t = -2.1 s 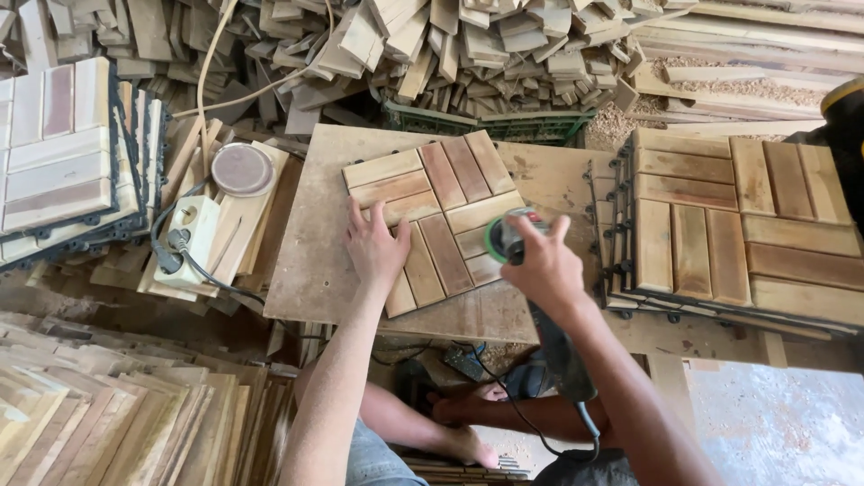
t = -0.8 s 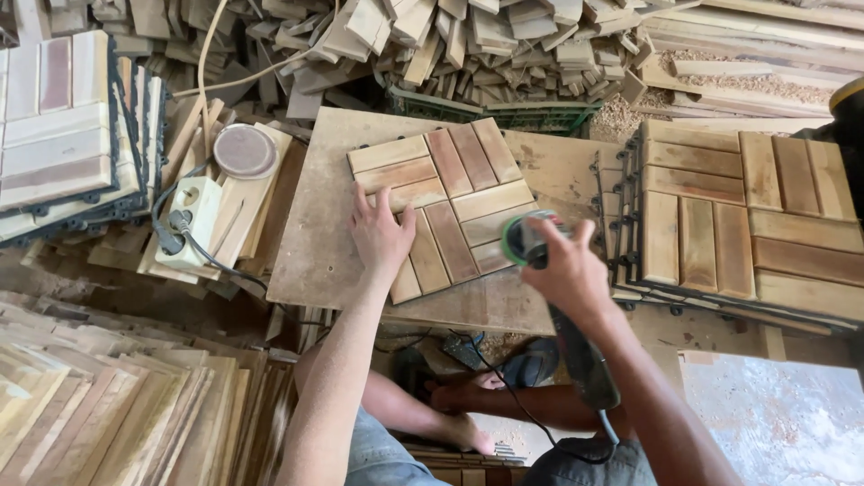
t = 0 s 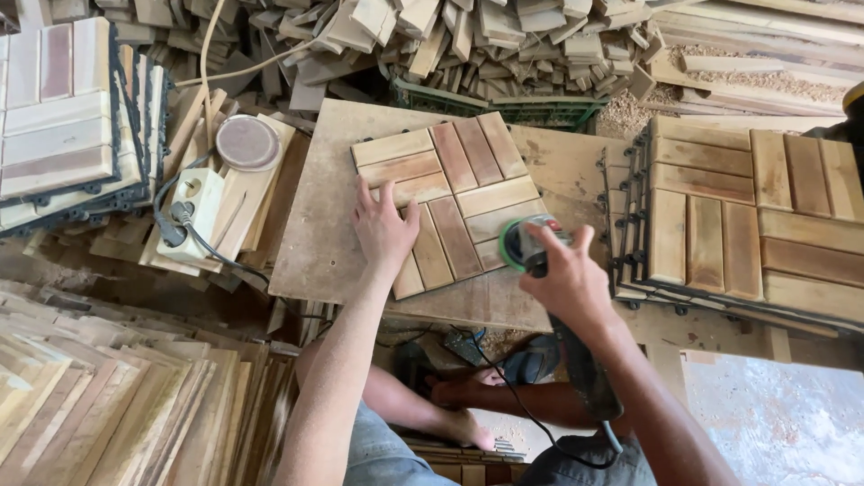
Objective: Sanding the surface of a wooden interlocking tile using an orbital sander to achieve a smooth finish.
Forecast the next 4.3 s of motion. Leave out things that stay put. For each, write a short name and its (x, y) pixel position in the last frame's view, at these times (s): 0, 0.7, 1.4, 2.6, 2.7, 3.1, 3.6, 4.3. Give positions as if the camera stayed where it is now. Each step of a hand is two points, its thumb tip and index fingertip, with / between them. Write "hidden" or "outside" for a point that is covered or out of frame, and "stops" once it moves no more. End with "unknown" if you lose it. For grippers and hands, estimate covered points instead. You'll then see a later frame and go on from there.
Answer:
dark corded sander with green pad: (563, 319) (545, 329) (590, 313) (590, 306) (598, 301) (537, 319) (570, 310) (599, 293)
right hand: (527, 281)/(534, 234) (504, 293)/(503, 242) (560, 272)/(568, 224) (558, 264)/(568, 218) (569, 260)/(579, 210) (504, 280)/(502, 230) (534, 271)/(540, 221) (570, 253)/(582, 203)

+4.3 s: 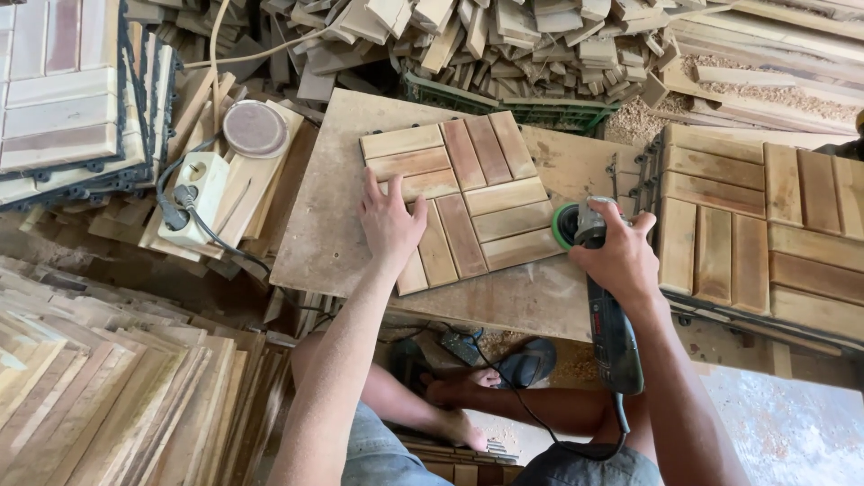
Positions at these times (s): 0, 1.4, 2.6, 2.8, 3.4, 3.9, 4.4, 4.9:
dark corded sander with green pad: (603, 298) (548, 286) (515, 278) (523, 272) (567, 250) (532, 255) (528, 252) (567, 241)
right hand: (577, 256)/(592, 207) (518, 247)/(525, 200) (478, 243)/(479, 192) (490, 236)/(493, 187) (539, 214)/(553, 168) (504, 219)/(513, 173) (495, 216)/(500, 167) (545, 202)/(560, 158)

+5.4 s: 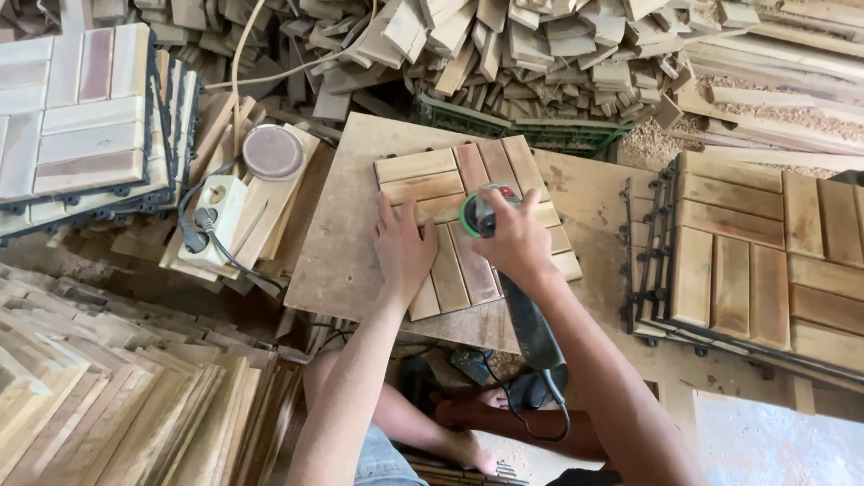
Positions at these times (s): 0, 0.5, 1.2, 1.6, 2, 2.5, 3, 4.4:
dark corded sander with green pad: (516, 281) (554, 274) (579, 266) (585, 271) (578, 292) (533, 304) (575, 286) (573, 292)
right hand: (478, 245)/(483, 194) (524, 235)/(532, 189) (553, 226)/(566, 182) (561, 228)/(577, 186) (550, 253)/(563, 205) (495, 268)/(498, 218) (549, 247)/(560, 200) (546, 253)/(559, 205)

